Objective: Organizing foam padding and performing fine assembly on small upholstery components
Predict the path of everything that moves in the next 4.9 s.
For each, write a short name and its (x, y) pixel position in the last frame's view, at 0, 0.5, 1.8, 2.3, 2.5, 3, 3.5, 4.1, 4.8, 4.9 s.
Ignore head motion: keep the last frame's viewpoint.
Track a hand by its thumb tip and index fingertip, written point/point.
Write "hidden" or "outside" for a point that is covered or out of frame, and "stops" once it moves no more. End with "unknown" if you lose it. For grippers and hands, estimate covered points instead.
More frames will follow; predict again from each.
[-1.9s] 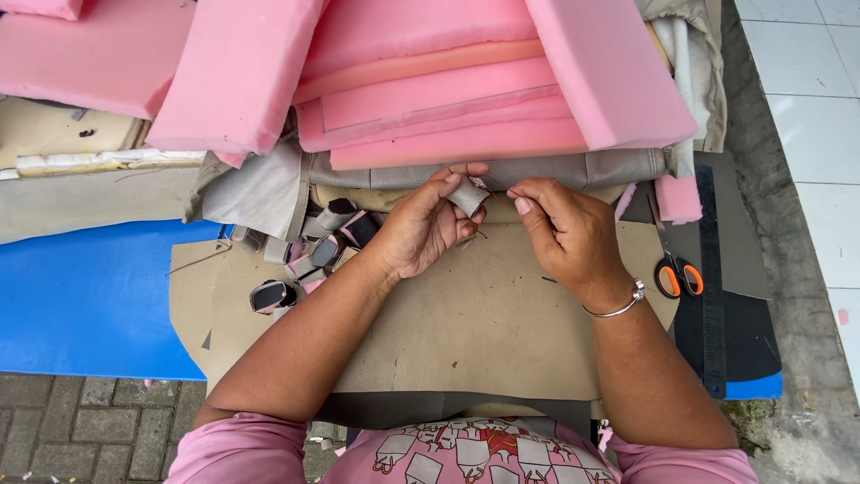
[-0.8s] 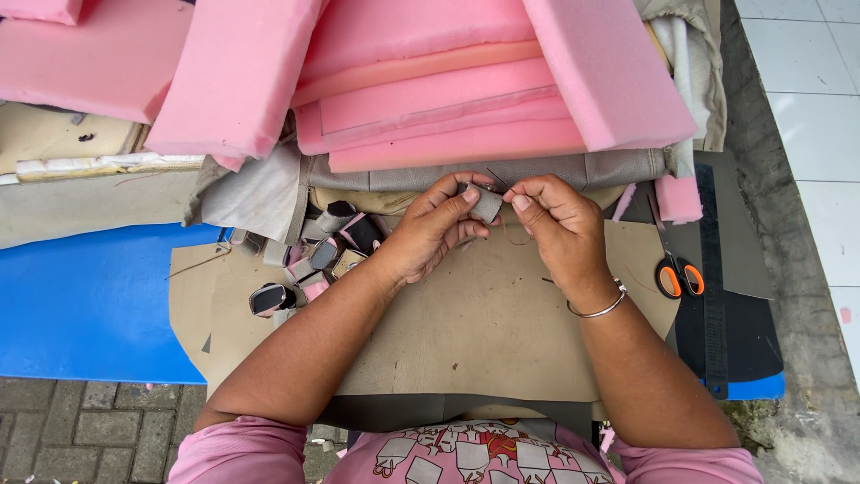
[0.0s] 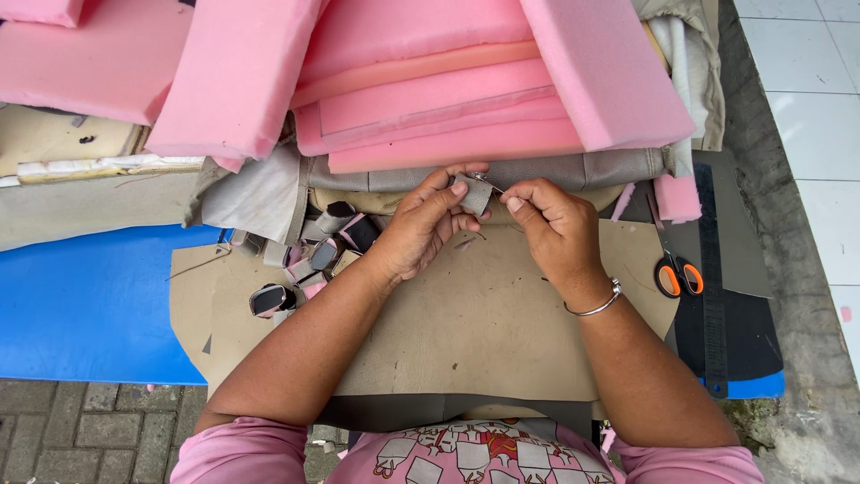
left hand: (464, 186)/(482, 165) (454, 177)/(468, 149) (474, 195)/(483, 163) (473, 192)/(481, 163) (473, 190)/(480, 161) (473, 193)/(479, 161) (472, 194)/(472, 161) (478, 197)/(476, 160) (483, 206)/(485, 171) (478, 204)/(480, 164)
right hand: (515, 192)/(505, 193) (521, 187)/(513, 182) (517, 196)/(510, 201) (514, 196)/(504, 198) (504, 199)/(497, 198) (502, 198)/(494, 196) (509, 197)/(500, 198) (507, 198)/(497, 199) (499, 202)/(495, 197) (499, 205)/(493, 201)

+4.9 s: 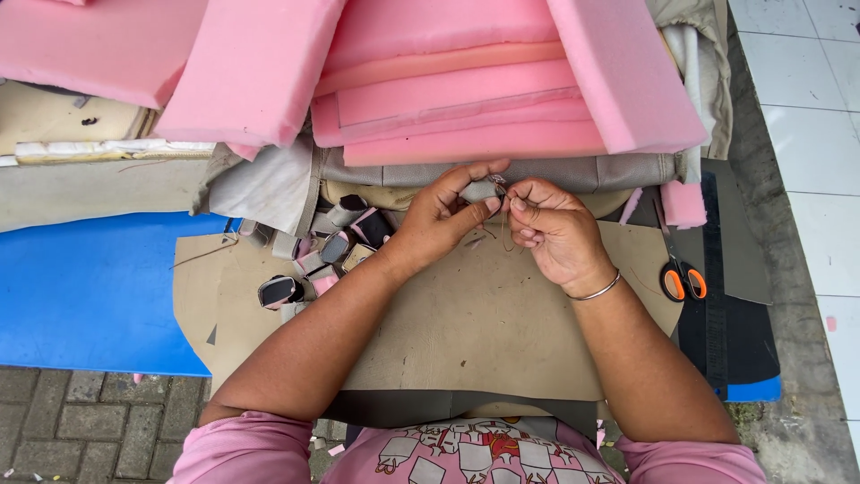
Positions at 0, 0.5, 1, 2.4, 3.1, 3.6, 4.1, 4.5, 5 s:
small grey fabric loop piece: (481, 191) (488, 214) (487, 219) (476, 141) (482, 157) (483, 163) (486, 160) (494, 165) (481, 148)
sewing needle with thread: (504, 195) (503, 206) (502, 207) (500, 151) (502, 178) (508, 172) (585, 140) (548, 133) (518, 154)
pink foam slab: (621, 50) (621, 50) (621, 50) (621, 50) (621, 50) (621, 50) (629, 17) outside outside
left hand: (496, 200)/(500, 160) (490, 207)/(504, 180) (494, 222)/(494, 192) (499, 155)/(483, 115) (492, 175)/(479, 138) (493, 173)/(479, 143) (496, 177)/(481, 143) (505, 184)/(491, 145) (488, 160)/(473, 131)
right hand: (514, 203)/(508, 198) (517, 217)/(508, 216) (510, 207)/(504, 214) (511, 162)/(501, 169) (512, 181)/(499, 181) (520, 175)/(506, 181) (616, 149)/(604, 140) (573, 141)/(562, 143) (541, 167)/(530, 165)

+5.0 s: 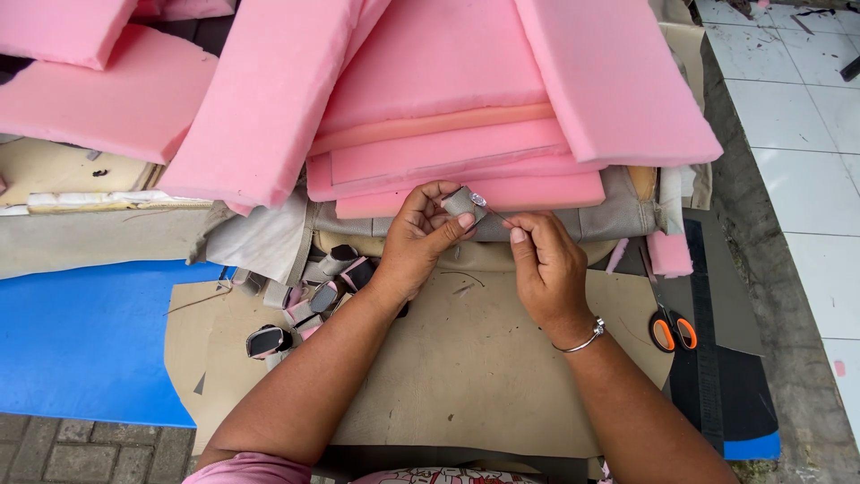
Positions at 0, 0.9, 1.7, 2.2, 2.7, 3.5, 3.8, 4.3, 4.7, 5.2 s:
small grey fabric loop piece: (464, 206) (462, 209) (468, 220) (470, 226) (463, 220) (472, 231) (478, 235) (493, 235) (490, 235) (475, 236)
sewing needle with thread: (497, 214) (493, 219) (492, 231) (494, 230) (491, 223) (495, 239) (502, 237) (500, 235) stops
left hand: (470, 218)/(457, 188) (478, 226)/(459, 192) (478, 233)/(466, 205) (483, 237)/(472, 210) (481, 232)/(467, 204) (488, 242)/(480, 215) (460, 210)/(473, 216) (472, 228)/(477, 215) (461, 215)/(482, 209) (466, 237)/(479, 211)
right hand: (519, 227)/(508, 224) (514, 230)/(502, 223) (504, 240)/(495, 236) (505, 233)/(493, 230) (513, 232)/(500, 231) (500, 243)/(492, 239) (507, 238)/(500, 230) (501, 244)/(492, 237) (510, 237)/(501, 238) (510, 233)/(499, 231)

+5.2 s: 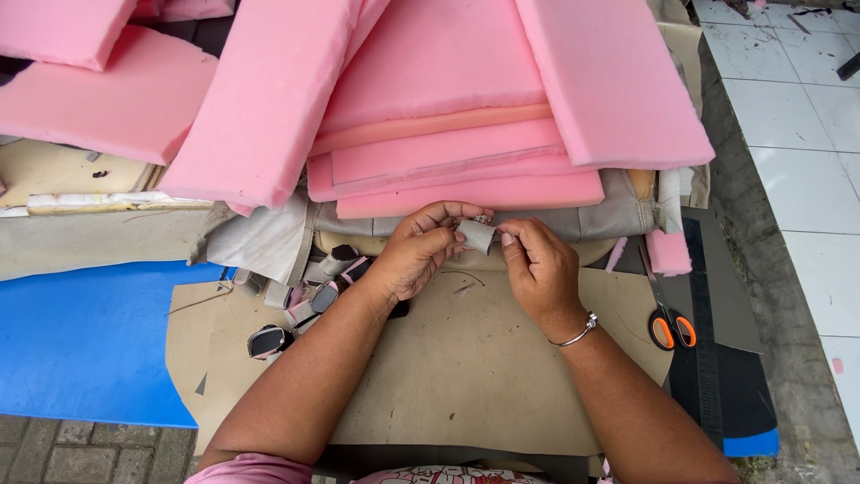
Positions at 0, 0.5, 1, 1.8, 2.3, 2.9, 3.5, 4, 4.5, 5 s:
small grey fabric loop piece: (476, 234) (473, 233) (466, 230) (457, 219) stops
left hand: (467, 236)/(479, 210) (473, 234)/(470, 205) (476, 238)/(468, 207) (471, 224)/(461, 194) (473, 228)/(464, 201) stops
right hand: (510, 231)/(499, 229) (506, 233)/(496, 229) (499, 240)/(488, 248) (499, 235)/(492, 228) (509, 231)/(499, 230) (514, 231)/(502, 234) (503, 233)/(493, 237) stops

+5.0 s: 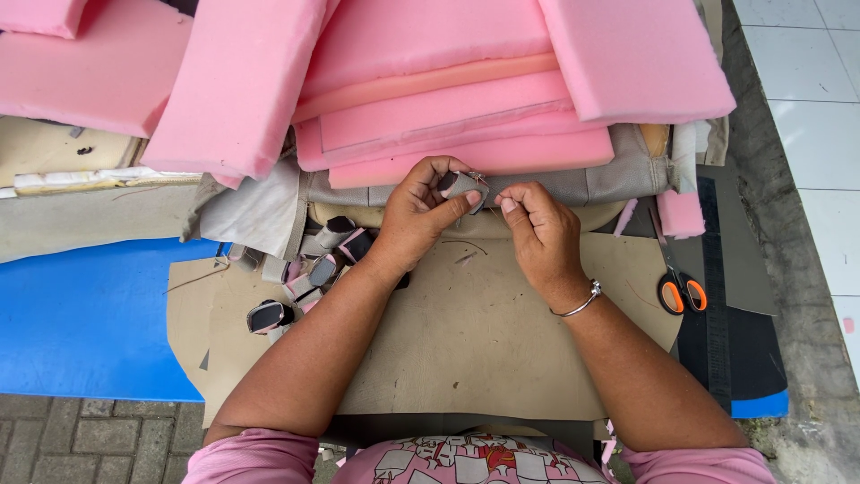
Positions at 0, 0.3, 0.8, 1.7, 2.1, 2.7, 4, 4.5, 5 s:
small grey fabric loop piece: (464, 190) (464, 190) (470, 174) (478, 191) stops
sewing needle with thread: (492, 192) (490, 199) (494, 188) (501, 186) (508, 170) (499, 187) (498, 192) (498, 186) (497, 195)
right hand: (511, 197)/(500, 201) (505, 200)/(492, 204) (502, 194)/(494, 193) (505, 191)/(502, 191) (521, 187)/(513, 187) (511, 193)/(504, 195) (507, 197)/(502, 200) (512, 190)/(505, 190) (511, 194)/(501, 200)

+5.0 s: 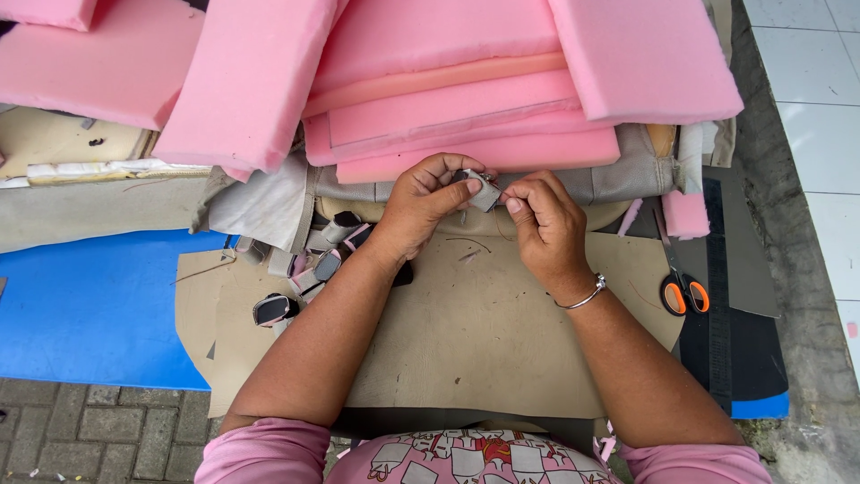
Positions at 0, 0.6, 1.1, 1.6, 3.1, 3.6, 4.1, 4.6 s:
small grey fabric loop piece: (478, 190) (470, 179) (473, 183) (476, 185) (475, 192) (484, 197) (489, 211) (490, 211)
left hand: (480, 183)/(481, 163) (480, 175)/(477, 151) (483, 179)/(481, 154) (487, 182)/(485, 156) (484, 194)/(482, 174) (486, 182)/(492, 166) (486, 202)/(494, 178) (495, 208)/(494, 181)

